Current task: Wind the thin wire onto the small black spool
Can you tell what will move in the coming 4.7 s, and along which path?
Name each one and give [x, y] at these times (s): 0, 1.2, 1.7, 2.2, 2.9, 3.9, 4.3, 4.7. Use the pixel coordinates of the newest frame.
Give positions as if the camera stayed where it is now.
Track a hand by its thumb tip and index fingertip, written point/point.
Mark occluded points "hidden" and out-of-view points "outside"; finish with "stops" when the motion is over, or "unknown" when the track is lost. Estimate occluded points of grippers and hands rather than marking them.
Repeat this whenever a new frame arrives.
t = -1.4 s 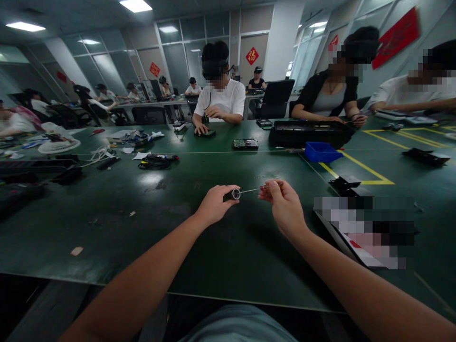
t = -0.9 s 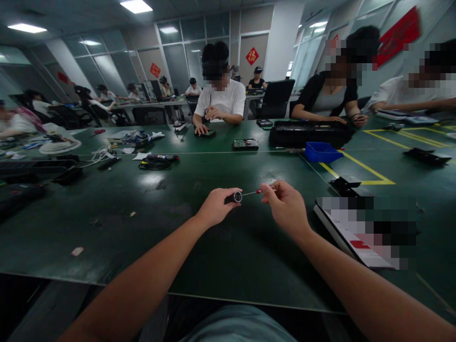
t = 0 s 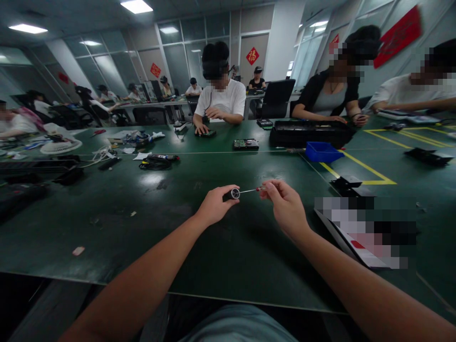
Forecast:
black cylindrical spool with silver rim: [231, 195] [232, 196] [232, 197] [231, 196] [231, 195] [225, 188] [230, 200] [234, 212]
small round metal end cap: [235, 194] [236, 195] [237, 196] [235, 195] [236, 194] [240, 214] stops
left hand: [237, 201]/[240, 188] [238, 202]/[241, 190] [238, 203]/[241, 191] [237, 202]/[240, 190] [237, 200]/[242, 188] [231, 193]/[232, 183] [239, 202]/[239, 201] [243, 218]/[241, 213]
right hand: [266, 183]/[262, 185] [264, 182]/[261, 190] [262, 190]/[257, 193] [263, 188]/[254, 192] [268, 180]/[262, 185] stops

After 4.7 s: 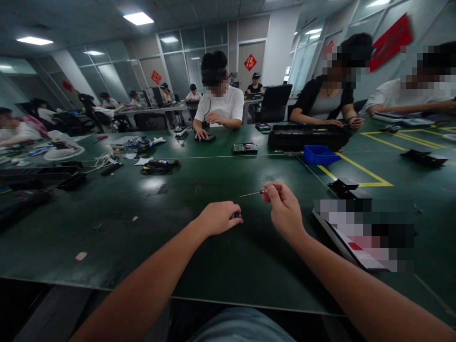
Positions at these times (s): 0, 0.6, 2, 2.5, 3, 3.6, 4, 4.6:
black cylindrical spool with silver rim: [234, 216] [206, 188] hidden hidden hidden [169, 172] [225, 187] [227, 199]
thin metal rod tool with red handle: [259, 193] [258, 194] [255, 198] [254, 199] [254, 199] [255, 199] [255, 201] [254, 194]
small round metal end cap: [239, 217] hidden hidden hidden hidden hidden hidden [232, 199]
left hand: [242, 221]/[241, 217] [210, 178]/[212, 179] unknown
right hand: [270, 186]/[264, 188] [268, 186]/[262, 189] [262, 188]/[258, 194] [260, 189]/[256, 196] [260, 189]/[256, 196] [260, 189]/[257, 196] [259, 188]/[257, 198] [264, 186]/[259, 188]

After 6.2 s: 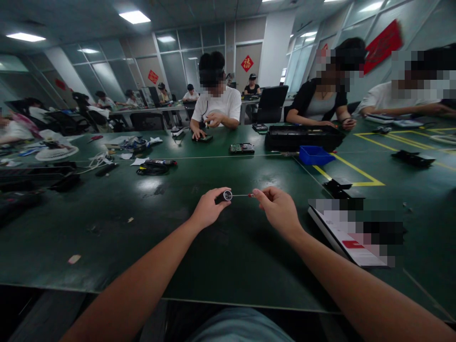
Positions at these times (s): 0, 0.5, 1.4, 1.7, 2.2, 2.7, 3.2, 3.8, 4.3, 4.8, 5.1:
black cylindrical spool with silver rim: [223, 197] [225, 198] [225, 198] [225, 198] [226, 199] [227, 198] [227, 199] [227, 200] [227, 201] [225, 196] [216, 187]
small round metal end cap: [227, 196] [228, 197] [229, 197] [229, 197] [230, 198] [230, 197] [231, 199] [231, 199] [231, 201] [240, 209] [240, 209]
left hand: [228, 202]/[231, 189] [229, 203]/[232, 190] [230, 203]/[233, 191] [230, 204]/[233, 191] [231, 204]/[234, 192] [232, 203]/[236, 191] [232, 204]/[236, 193] [232, 205]/[235, 193] [231, 206]/[235, 194] [230, 202]/[232, 190] [223, 189]/[222, 181]
right hand: [253, 189]/[255, 199] [255, 187]/[255, 198] [254, 187]/[263, 209] [251, 193]/[250, 199] [256, 192]/[248, 193] [261, 185]/[256, 189] [264, 184]/[258, 189] [257, 188]/[253, 192] [259, 188]/[255, 193] [261, 187]/[257, 192] [262, 186]/[259, 189]

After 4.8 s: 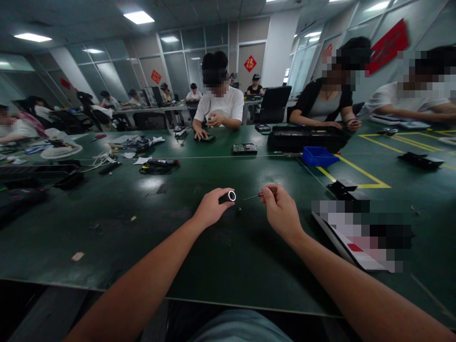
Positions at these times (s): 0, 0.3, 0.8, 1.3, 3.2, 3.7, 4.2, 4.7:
black cylindrical spool with silver rim: [227, 197] [219, 187] [239, 207] [233, 198] hidden hidden [50, 202] [172, 173]
left hand: [232, 203]/[234, 191] [226, 189]/[225, 181] [245, 210]/[248, 208] [240, 201]/[243, 202] unknown

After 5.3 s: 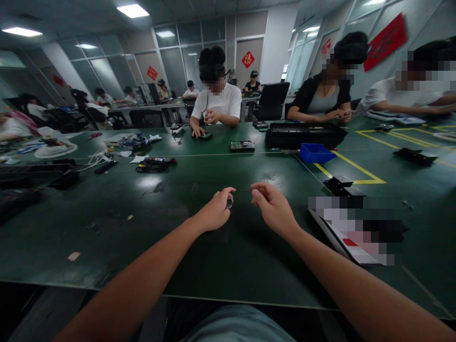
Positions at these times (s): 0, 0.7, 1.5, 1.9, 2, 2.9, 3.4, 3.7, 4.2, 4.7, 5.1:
black cylindrical spool with silver rim: [229, 202] [224, 194] [226, 197] [226, 196] [226, 196] [226, 197] [229, 198] [228, 197] [229, 200] [225, 194] [217, 189]
small round metal end cap: hidden [228, 193] [230, 196] [230, 195] [230, 195] [230, 196] [233, 197] [232, 196] [233, 200] [238, 211] [238, 211]
left hand: [229, 208]/[236, 191] [229, 199]/[232, 188] [232, 202]/[235, 191] [231, 202]/[235, 191] [231, 202]/[235, 190] [232, 202]/[236, 190] [233, 202]/[238, 192] [233, 203]/[237, 191] [233, 206]/[238, 194] [231, 200]/[232, 189] [227, 190]/[225, 189]
right hand: [253, 190]/[250, 188] [256, 188]/[252, 186] [252, 189]/[262, 208] [251, 198]/[250, 197] [250, 200]/[247, 195] [254, 189]/[252, 190] [265, 181]/[261, 187] [262, 183]/[258, 188] [257, 188]/[254, 192] stops

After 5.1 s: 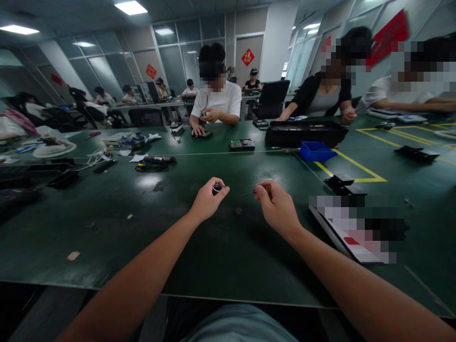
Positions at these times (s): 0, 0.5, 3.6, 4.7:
black cylindrical spool with silver rim: [217, 188] [234, 209] hidden [225, 195]
small round metal end cap: [239, 211] [239, 211] hidden [225, 194]
left hand: [227, 189]/[224, 188] [241, 215]/[241, 206] unknown

